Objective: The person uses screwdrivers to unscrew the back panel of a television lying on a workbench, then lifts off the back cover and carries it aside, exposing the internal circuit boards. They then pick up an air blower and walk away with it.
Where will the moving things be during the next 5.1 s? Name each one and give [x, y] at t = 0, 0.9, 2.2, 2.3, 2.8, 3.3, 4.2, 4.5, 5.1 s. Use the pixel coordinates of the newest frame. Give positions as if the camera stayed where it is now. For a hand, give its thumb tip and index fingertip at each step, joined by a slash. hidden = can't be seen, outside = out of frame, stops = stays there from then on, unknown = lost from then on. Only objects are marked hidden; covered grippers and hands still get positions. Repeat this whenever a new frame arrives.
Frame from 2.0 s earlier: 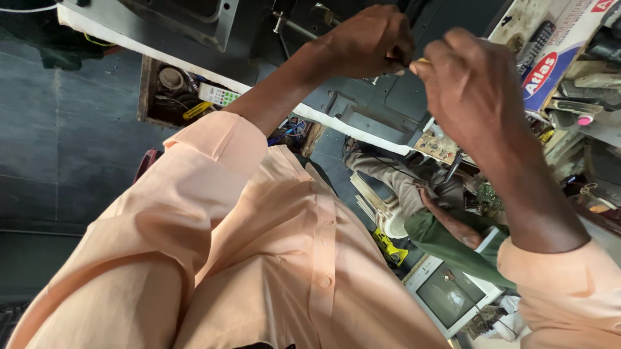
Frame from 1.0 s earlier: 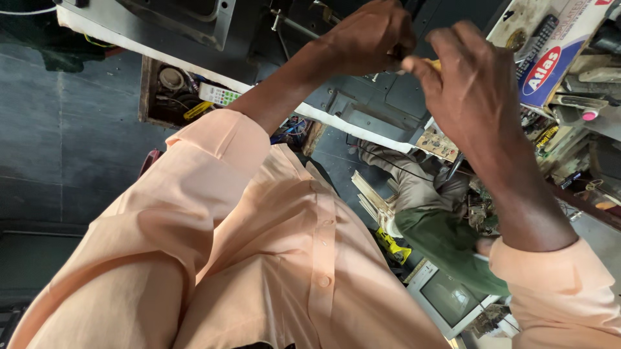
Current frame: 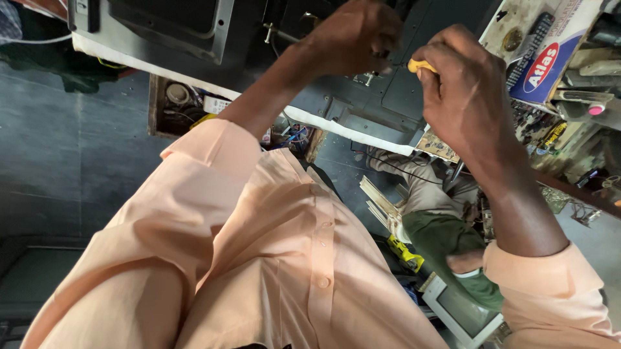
yellow-handled screwdriver: [417, 66] [438, 112] [401, 117] stops
left hand: [390, 66]/[393, 46] [348, 73]/[349, 64] [354, 69]/[360, 63] [353, 68]/[359, 64] [358, 72]/[362, 63] [353, 76]/[356, 65] [362, 78]/[363, 62] [362, 76]/[363, 62] [365, 75]/[365, 57]
right hand: [422, 70]/[420, 65] [444, 122]/[452, 116] [405, 131]/[409, 127] [402, 128]/[406, 124] [402, 131]/[406, 128] [400, 127]/[404, 124] stops

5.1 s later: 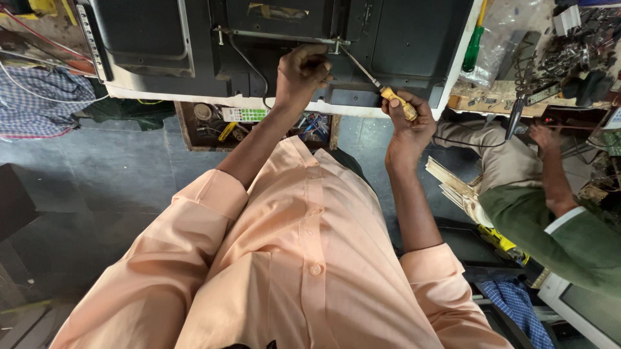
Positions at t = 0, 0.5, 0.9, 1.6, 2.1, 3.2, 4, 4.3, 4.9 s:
yellow-handled screwdriver: [382, 89] [384, 93] [383, 102] [496, 69] hidden [478, 62] stops
left hand: [335, 57]/[331, 39] [335, 59]/[333, 41] [330, 54]/[330, 48] [331, 56]/[322, 56] [380, 87]/[375, 88] [299, 80]/[301, 73] [229, 34]/[197, 34] [238, 22]/[217, 25] [239, 19]/[216, 32]
right hand: [394, 100]/[399, 94] [395, 106]/[399, 100] [397, 115]/[403, 110] [497, 65]/[511, 56] [458, 72]/[468, 56] unknown

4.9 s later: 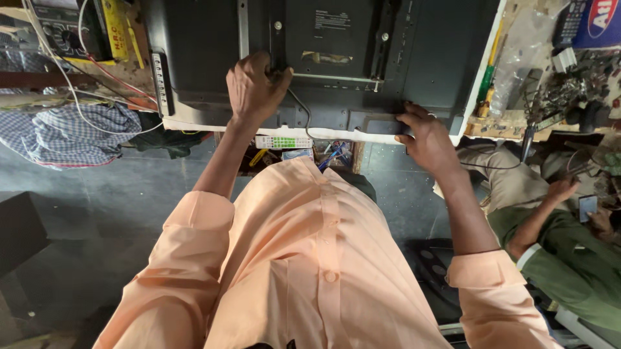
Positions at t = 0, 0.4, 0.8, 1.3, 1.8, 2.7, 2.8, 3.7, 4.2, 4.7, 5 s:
left hand: [289, 68]/[270, 78] [293, 59]/[273, 63] [290, 58]/[268, 65] [284, 59]/[264, 64] [246, 135]/[241, 93] [220, 125]/[223, 99] [209, 119]/[212, 99] [209, 120]/[216, 102] [217, 120]/[225, 95] [228, 121]/[240, 100] [229, 127]/[241, 101]
right hand: [397, 138]/[399, 114] [362, 68]/[399, 58] [367, 69]/[398, 59] [390, 67]/[399, 64] [410, 143]/[422, 109] [416, 140]/[420, 118] [417, 140]/[423, 119] [421, 141]/[428, 121] [421, 138]/[429, 116] [426, 141]/[429, 124] [423, 139]/[426, 116]

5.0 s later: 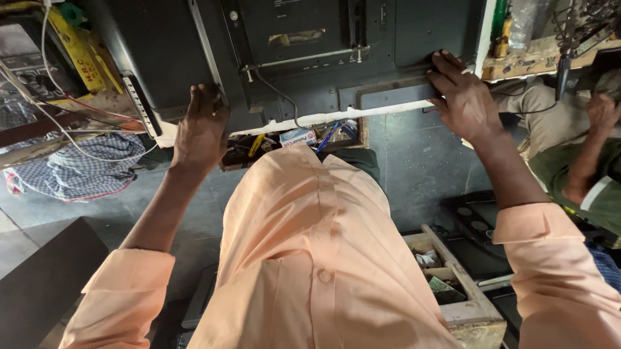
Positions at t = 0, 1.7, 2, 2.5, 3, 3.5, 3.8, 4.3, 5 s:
green-handled screwdriver with yellow shaft: [501, 12] [501, 12] [501, 12] outside [590, 0] [363, 120] [350, 119] [349, 114] [333, 116]
left hand: [221, 134]/[225, 104] [358, 6]/[342, 10] [354, 9]/[330, 15] [306, 107]/[299, 106] [317, 116]/[323, 98] [318, 106]/[338, 85] [320, 106]/[335, 90] [321, 104]/[338, 89] [311, 101]/[327, 79]
right hand: [432, 101]/[432, 74] [438, 104]/[445, 62] [509, 38]/[514, 23] outside outside [374, 127]/[381, 119] [361, 125]/[365, 117] [356, 118]/[368, 109] [356, 128]/[335, 117]

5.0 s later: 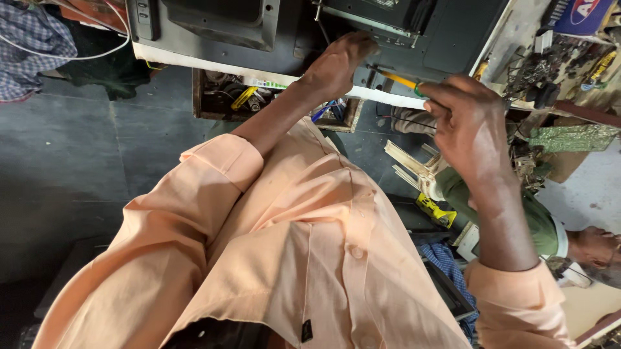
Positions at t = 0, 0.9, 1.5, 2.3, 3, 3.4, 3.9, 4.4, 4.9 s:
green-handled screwdriver with yellow shaft: [415, 86] [438, 96] [469, 103] [492, 131] [465, 121] [455, 117] [473, 120] [463, 123] [481, 124]
left hand: [347, 67]/[375, 50] [407, 99]/[413, 71] [389, 90]/[393, 66] [365, 67]/[372, 64] [360, 69]/[370, 63] [358, 69]/[367, 63] [359, 69]/[368, 63] [362, 70]/[362, 68] [359, 68]/[361, 66]
right hand: [438, 105]/[420, 88] [440, 97]/[445, 87] [436, 93]/[456, 82] [447, 129]/[462, 123] [426, 123]/[438, 121] [421, 127]/[421, 117] [428, 125]/[436, 112] [423, 127]/[437, 120] [427, 120]/[437, 112]

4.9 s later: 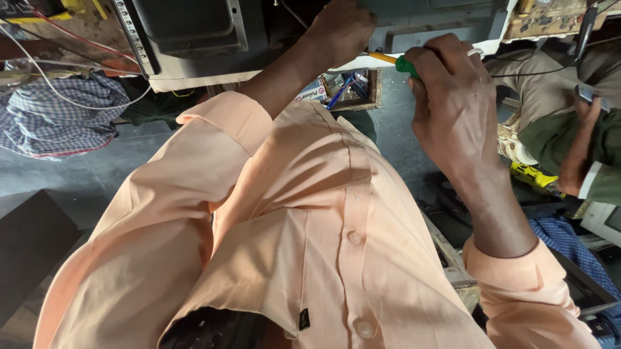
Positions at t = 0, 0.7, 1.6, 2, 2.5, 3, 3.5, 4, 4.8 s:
green-handled screwdriver with yellow shaft: [401, 63] [402, 65] [409, 66] [410, 64] [405, 65] [424, 57] [335, 45] [335, 48] [323, 50]
left hand: [360, 36]/[361, 33] [361, 38]/[360, 38] [335, 8]/[343, 8] [352, 59]/[360, 41] [357, 56]/[364, 45] [362, 50]/[367, 40] [377, 53]/[378, 48] [374, 57]/[371, 50] [375, 55]/[373, 52]
right hand: [407, 72]/[415, 59] [406, 84]/[424, 60] [416, 78]/[425, 62] [413, 82]/[434, 55] [417, 79]/[421, 61] [432, 75]/[455, 55] [345, 55]/[354, 45] [327, 48]/[366, 53] [329, 70]/[339, 35]

